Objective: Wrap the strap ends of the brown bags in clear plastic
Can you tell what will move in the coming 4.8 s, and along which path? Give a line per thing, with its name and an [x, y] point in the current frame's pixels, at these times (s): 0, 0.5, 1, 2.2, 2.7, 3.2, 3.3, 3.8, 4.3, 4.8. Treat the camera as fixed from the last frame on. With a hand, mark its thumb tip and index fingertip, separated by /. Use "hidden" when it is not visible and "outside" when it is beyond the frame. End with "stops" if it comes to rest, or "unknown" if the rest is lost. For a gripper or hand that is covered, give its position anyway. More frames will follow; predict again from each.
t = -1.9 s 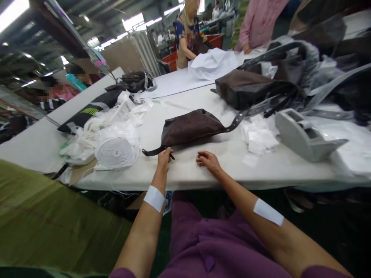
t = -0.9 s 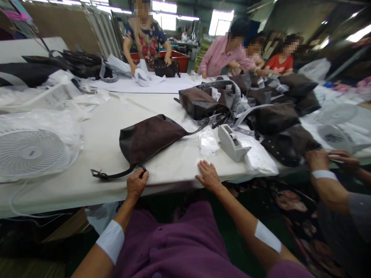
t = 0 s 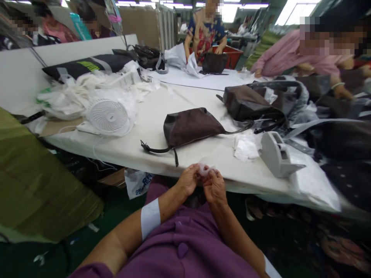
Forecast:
small clear plastic sleeve: [205, 169] [200, 174] [202, 173] [200, 177] [202, 180] [200, 185] stops
left hand: [201, 168]/[202, 168] [199, 170]/[197, 172] [200, 174]/[198, 169] [193, 167]/[193, 165] [182, 154]/[177, 155] [191, 161]/[188, 163] [191, 161]/[188, 163] [192, 163]/[190, 163] [194, 163]/[192, 163] [194, 165]/[192, 164]
right hand: [211, 170]/[213, 172] [204, 169]/[200, 167] [204, 172]/[207, 177] [201, 176]/[203, 178] [202, 176]/[206, 179] [198, 180]/[203, 183] [198, 180]/[203, 183] [201, 179]/[206, 182] stops

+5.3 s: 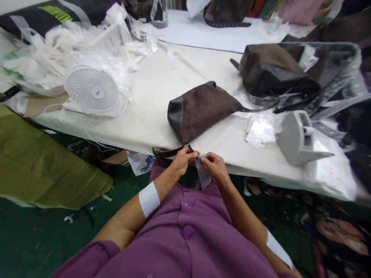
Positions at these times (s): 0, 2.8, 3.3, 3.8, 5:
small clear plastic sleeve: [203, 172] [175, 155] [175, 155] [173, 148] [168, 141]
left hand: [199, 154]/[197, 153] [172, 139]/[171, 139] [172, 137]/[169, 140] [172, 134]/[168, 139] [169, 144]/[171, 139]
right hand: [201, 159]/[204, 161] [172, 139]/[176, 139] [170, 140]/[172, 140] stops

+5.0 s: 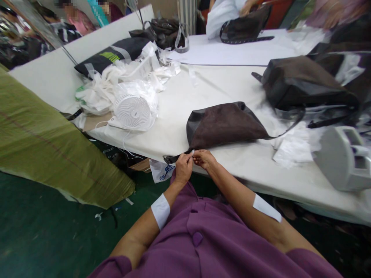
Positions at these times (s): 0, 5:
brown bag with black straps: [224, 125] [216, 131]
small clear plastic sleeve: [191, 155] [191, 172]
left hand: [193, 159]/[195, 154] [196, 162]/[192, 161]
right hand: [191, 155]/[194, 154] outside

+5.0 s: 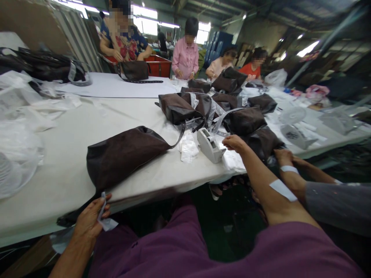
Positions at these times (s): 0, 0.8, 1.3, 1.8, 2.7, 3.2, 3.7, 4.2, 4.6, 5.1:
brown bag with black straps: [125, 156] [125, 156] [125, 154] [121, 155] [115, 159] [117, 158] [117, 157] [116, 157] [117, 156] [119, 156]
small clear plastic sleeve: [103, 216] [104, 216] [103, 215] [100, 211] [103, 219] [110, 217] [112, 213] [108, 217] [110, 217] [106, 221]
left hand: [108, 200]/[103, 202] [109, 199]/[104, 202] [108, 196]/[104, 201] [101, 204]/[103, 202] [95, 204]/[100, 207] unknown

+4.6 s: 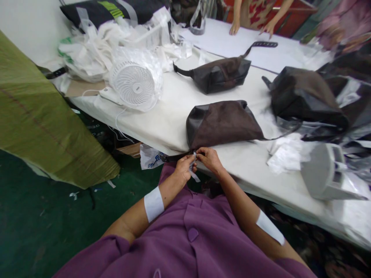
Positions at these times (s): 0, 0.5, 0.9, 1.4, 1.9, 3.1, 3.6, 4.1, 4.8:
small clear plastic sleeve: [193, 167] [189, 167] [190, 169] [192, 170] [199, 175] [203, 174] [201, 162] [204, 165] [206, 174]
left hand: [198, 154]/[195, 156] [193, 155]/[191, 157] [194, 157]/[192, 158] [197, 158]/[193, 158] [193, 162]/[194, 161] [194, 159]/[190, 161] [202, 157]/[200, 159] [198, 165]/[202, 159] [201, 163]/[200, 160]
right hand: [198, 155]/[195, 156] [194, 155]/[194, 156] [194, 157]/[193, 159] [200, 158]/[198, 161] [196, 157]/[196, 161] [197, 160]/[197, 158] [202, 162]/[200, 164] [205, 164]/[205, 161] [204, 164]/[203, 162]

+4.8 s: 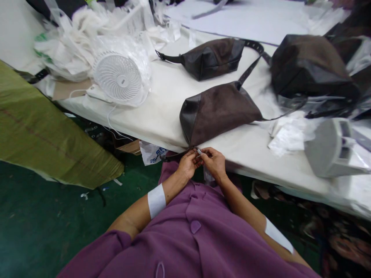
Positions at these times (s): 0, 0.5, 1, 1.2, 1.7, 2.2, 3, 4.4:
small clear plastic sleeve: [204, 164] [205, 167] [205, 168] [203, 168] [198, 169] [198, 156] [205, 171] [206, 151]
left hand: [198, 154]/[197, 151] [197, 154]/[197, 152] [197, 152]/[195, 154] [197, 151]/[194, 153] [194, 152]/[193, 154] [196, 154]/[194, 155] [201, 150]/[201, 152] [192, 143]/[187, 144]
right hand: [201, 154]/[200, 153] [199, 154]/[200, 153] [199, 151]/[195, 152] [198, 151]/[194, 153] [196, 154]/[197, 158] [197, 156]/[198, 161] [201, 156]/[201, 161] [207, 157]/[207, 146]

